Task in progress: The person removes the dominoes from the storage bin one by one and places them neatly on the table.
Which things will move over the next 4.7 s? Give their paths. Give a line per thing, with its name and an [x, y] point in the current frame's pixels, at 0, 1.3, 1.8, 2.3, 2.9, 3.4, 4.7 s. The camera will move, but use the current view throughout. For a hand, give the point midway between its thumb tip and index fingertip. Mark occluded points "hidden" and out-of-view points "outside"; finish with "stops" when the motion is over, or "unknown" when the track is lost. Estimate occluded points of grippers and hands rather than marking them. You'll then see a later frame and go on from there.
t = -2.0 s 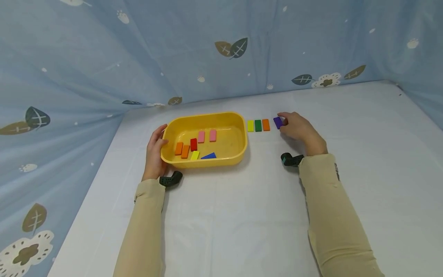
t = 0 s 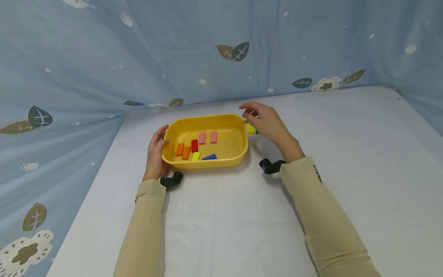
blue domino: [210, 158] hidden hidden hidden hidden hidden [276, 118]
right hand: [241, 111] [203, 158] [206, 163] [205, 165] [206, 165] [207, 165] [275, 112]

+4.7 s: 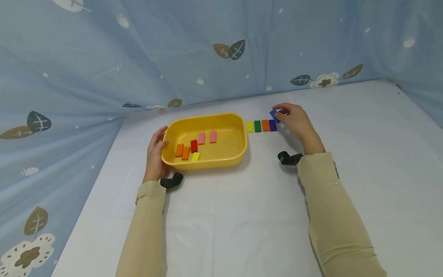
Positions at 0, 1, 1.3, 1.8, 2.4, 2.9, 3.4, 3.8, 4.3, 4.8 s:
blue domino: [275, 116] [281, 124] stops
pink domino: [213, 136] [213, 136] [213, 136] [213, 136] [213, 136] [213, 136] [213, 136] [213, 137] [212, 139] [210, 145]
right hand: [274, 109] [283, 120] [283, 120] [282, 120] [270, 104] [252, 105] [216, 125] [203, 141] [204, 148] [207, 152]

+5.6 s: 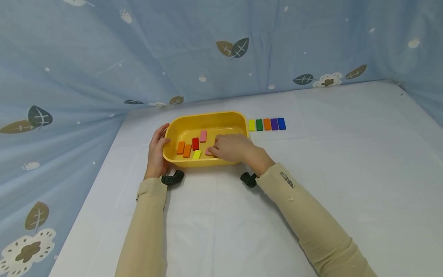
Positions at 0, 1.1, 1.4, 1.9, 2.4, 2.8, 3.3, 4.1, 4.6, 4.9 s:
pink domino: [209, 152] [211, 156] [212, 154] [226, 129] [254, 110] [272, 110] [285, 115] [290, 121] stops
right hand: [212, 153] [208, 158] [207, 155] [220, 129] [253, 107] [272, 104] [286, 109] [292, 114] stops

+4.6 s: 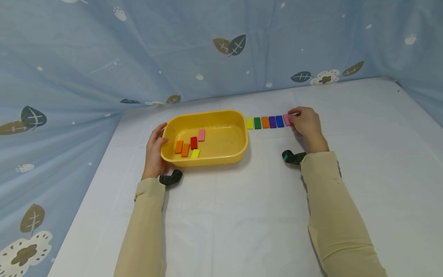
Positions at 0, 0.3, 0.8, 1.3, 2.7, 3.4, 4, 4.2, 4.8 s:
right hand: [290, 114] [290, 115] [290, 115] [293, 107] [230, 112] [200, 146] [187, 161] [188, 162] [191, 158]

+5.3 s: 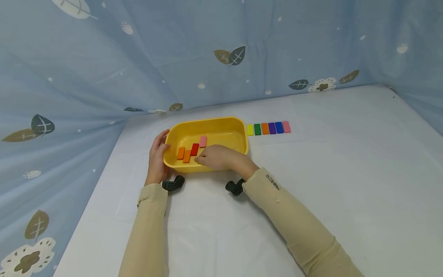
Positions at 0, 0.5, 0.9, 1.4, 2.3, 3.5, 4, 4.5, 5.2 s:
yellow domino: hidden hidden hidden [193, 162] [208, 143] [282, 111] [293, 119] [294, 124] [293, 126]
right hand: [199, 164] [200, 164] [198, 165] [194, 163] [209, 140] [282, 104] [293, 113] [295, 118] [295, 121]

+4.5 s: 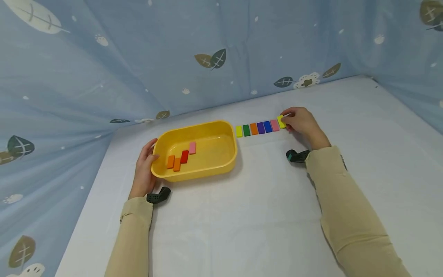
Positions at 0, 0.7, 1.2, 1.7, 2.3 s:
right hand: [282, 116] [283, 119] [283, 119] [284, 111] [260, 106]

